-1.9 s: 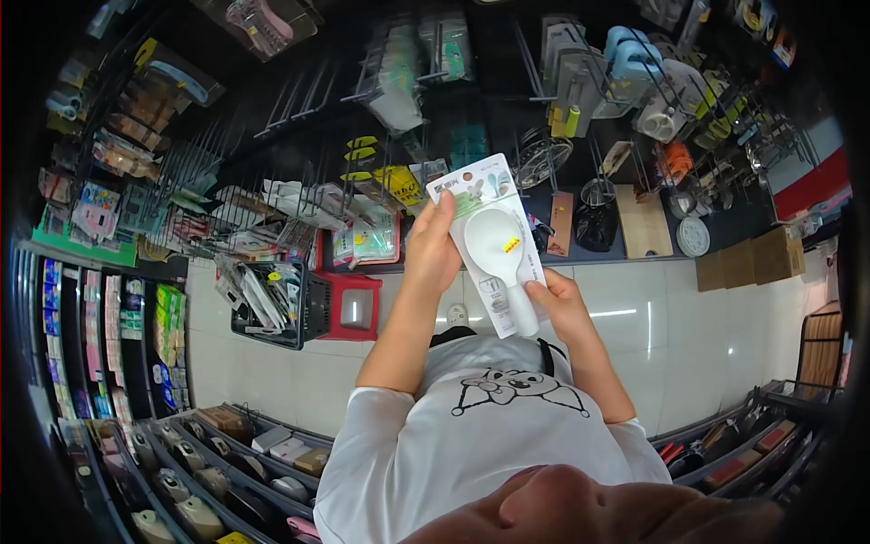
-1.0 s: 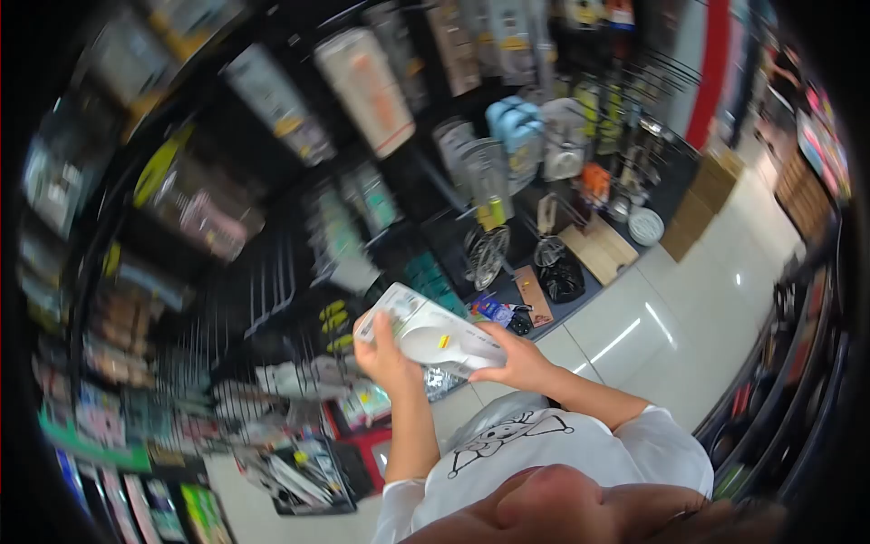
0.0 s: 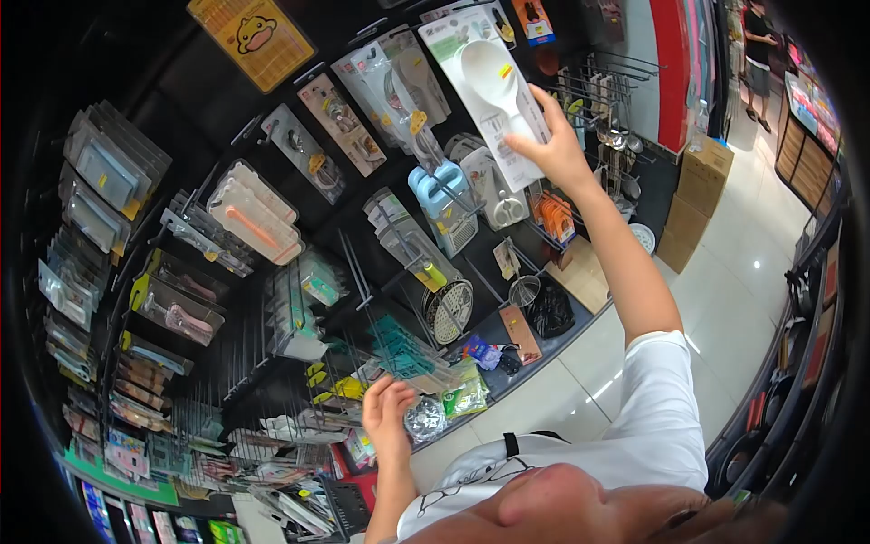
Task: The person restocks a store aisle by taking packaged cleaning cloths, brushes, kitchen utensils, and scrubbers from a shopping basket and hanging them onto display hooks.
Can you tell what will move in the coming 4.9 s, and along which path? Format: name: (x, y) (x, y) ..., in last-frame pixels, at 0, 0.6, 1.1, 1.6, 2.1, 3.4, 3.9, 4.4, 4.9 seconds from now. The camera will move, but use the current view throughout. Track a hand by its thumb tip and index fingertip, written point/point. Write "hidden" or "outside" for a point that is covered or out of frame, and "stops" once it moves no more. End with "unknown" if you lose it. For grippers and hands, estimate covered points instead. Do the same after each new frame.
packaged white rice paddle: (492, 92) (476, 82) (449, 86) hidden hidden hidden hidden hidden (446, 85)
metal spoon on pale blue card: (396, 188) (396, 188) hidden hidden hidden (247, 496) (280, 512) outside (369, 436)
left hand: (391, 392)/(389, 380) (367, 421)/(365, 412) (358, 441)/(358, 434) (323, 490)/(323, 483) (286, 511)/(283, 510) (255, 494)/(254, 489) (274, 495)/(278, 480) (391, 540)/(392, 515) (369, 432)/(370, 392)
right hand: (510, 143)/(529, 92) (491, 123)/(505, 85) (449, 117)/(474, 76) (447, 227)/(456, 202) (325, 499)/(319, 491) (277, 503)/(279, 496) (328, 536)/(330, 523) outside (422, 475)/(417, 452)

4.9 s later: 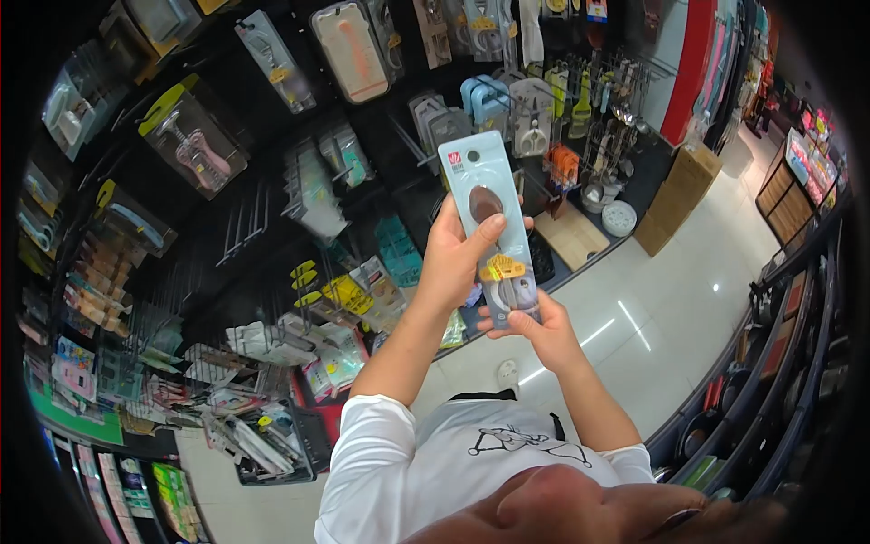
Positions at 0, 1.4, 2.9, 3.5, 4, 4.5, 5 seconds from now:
metal spoon on pale blue card: (492, 231) (465, 49) (445, 33) (431, 26) stops
left hand: (503, 219)/(494, 188) (470, 34)/(451, 30) (448, 15)/(432, 10) (436, 56)/(407, 32) (385, 223)/(390, 206) (237, 494)/(231, 473) (248, 477)/(237, 468)
right hand: (510, 313)/(500, 291) (589, 174)/(580, 172) (582, 196)/(575, 194) (560, 247)/(554, 244) (531, 299)/(525, 295) (462, 424)/(454, 420) (385, 438)/(383, 435)

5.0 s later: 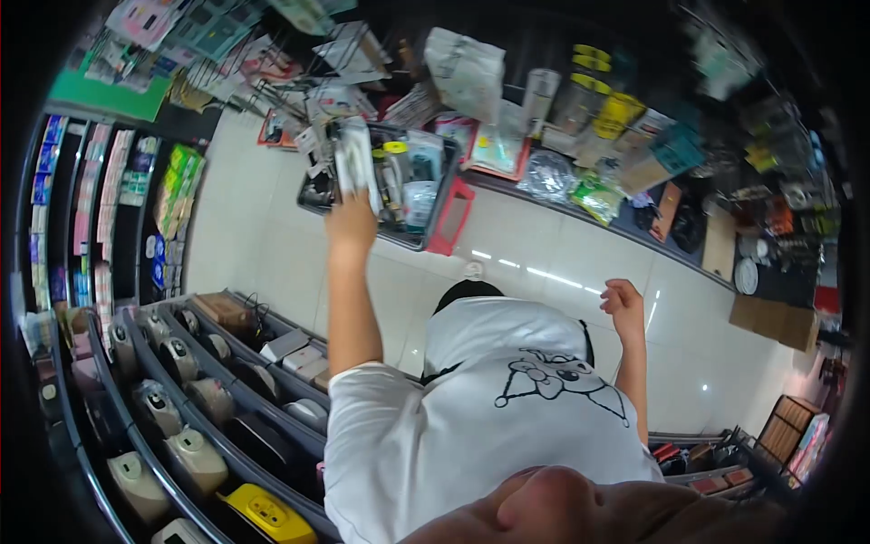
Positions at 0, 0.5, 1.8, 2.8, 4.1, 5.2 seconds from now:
steel scrubber in teal and white bag: hidden (414, 192) (546, 250) (736, 338) (798, 443) hidden
left hand: (380, 220)/(368, 198) (413, 191)/(403, 172) (565, 203)/(574, 209) (744, 319)/(745, 308) (807, 434)/(805, 435) (828, 387)/(827, 386)
right hand: (608, 290)/(605, 285) (490, 237)/(490, 227) (564, 292)/(561, 264) (726, 365)/(727, 354) (790, 449)/(791, 443) unknown

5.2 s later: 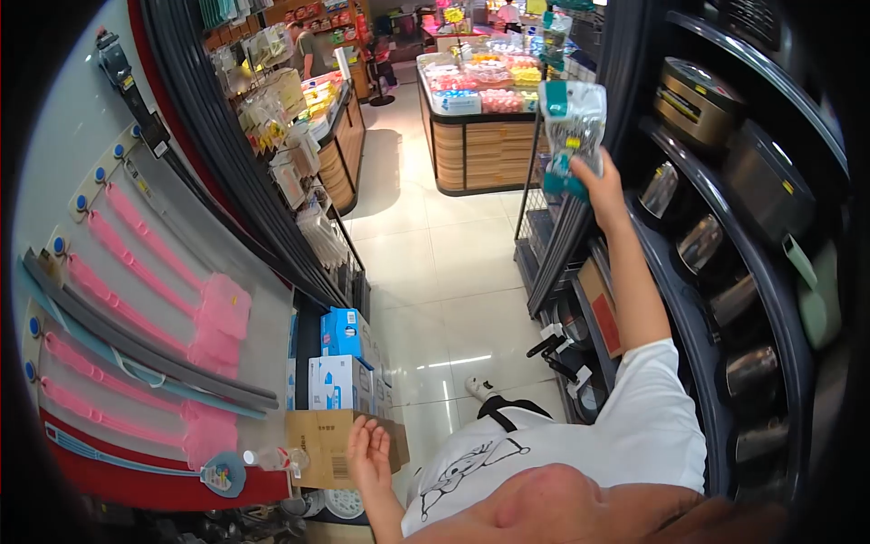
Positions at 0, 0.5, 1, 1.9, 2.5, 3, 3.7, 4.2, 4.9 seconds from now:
steel scrubber in teal and white bag: (572, 136) (563, 51) (566, 39) (565, 44) (565, 44) hidden hidden hidden hidden
left hand: (362, 431)/(362, 418) (392, 320)/(388, 315) (401, 287)/(397, 283) (393, 300)/(391, 296) (414, 401)/(408, 395) outside unknown
right hand: (574, 160)/(576, 147) (560, 63)/(565, 57) (561, 48)/(569, 47) (562, 79)/(575, 78) (424, 361)/(408, 355) (440, 444)/(438, 445) outside outside outside

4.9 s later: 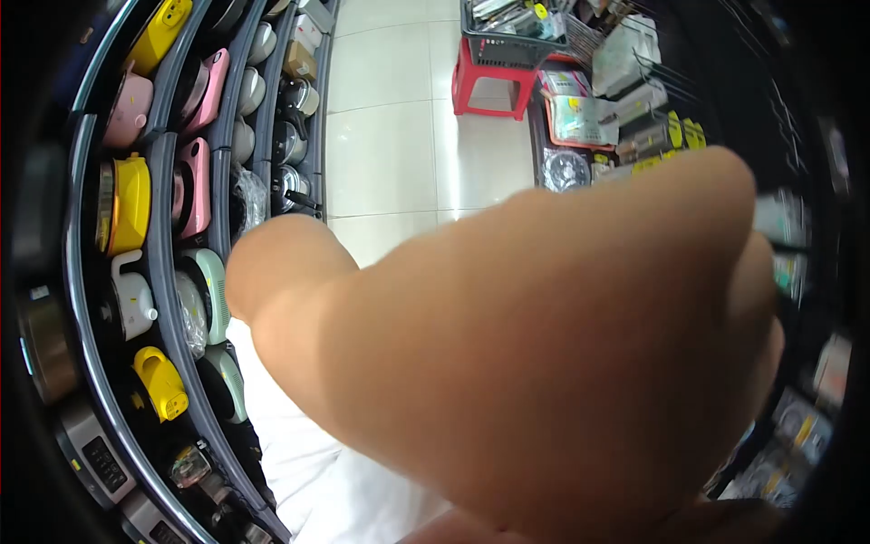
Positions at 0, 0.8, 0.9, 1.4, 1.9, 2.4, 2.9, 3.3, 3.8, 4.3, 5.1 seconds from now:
white cleaning cloth packet: hidden outside outside outside outside outside outside (655, 32) (606, 3) outside outside
left hand: (563, 267)/(583, 234) outside outside outside outside outside outside (651, 20)/(655, 15) outside outside outside
right hand: (561, 313)/(561, 306) (590, 217)/(592, 223) (587, 211)/(590, 217) (582, 101)/(582, 102) (548, 184)/(549, 188) (588, 107)/(590, 109) (609, 11)/(648, 15) (622, 56)/(630, 56) (605, 33)/(616, 22) (583, 20)/(594, 16) (574, 25)/(580, 27)

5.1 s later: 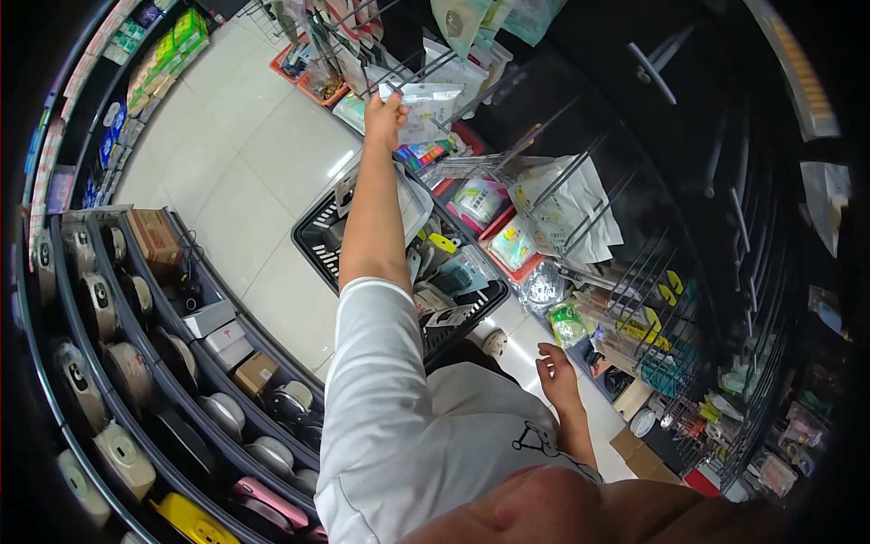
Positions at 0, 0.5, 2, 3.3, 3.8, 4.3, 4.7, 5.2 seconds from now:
black rice paddle on card: hidden hidden (338, 204) (591, 412) (623, 432) (594, 452) (596, 479) (583, 526)
left hand: (401, 93)/(398, 92) (389, 85)/(390, 84) (325, 206)/(320, 209) (678, 434)/(681, 437) (671, 474)/(669, 469) (641, 499)/(644, 494) (632, 526)/(634, 520) outside
right hand: (539, 363)/(542, 347) (540, 359)/(543, 342) (543, 356)/(543, 340) (647, 482)/(633, 477) (646, 494)/(648, 481) (619, 512)/(618, 497) (613, 535)/(614, 521) outside

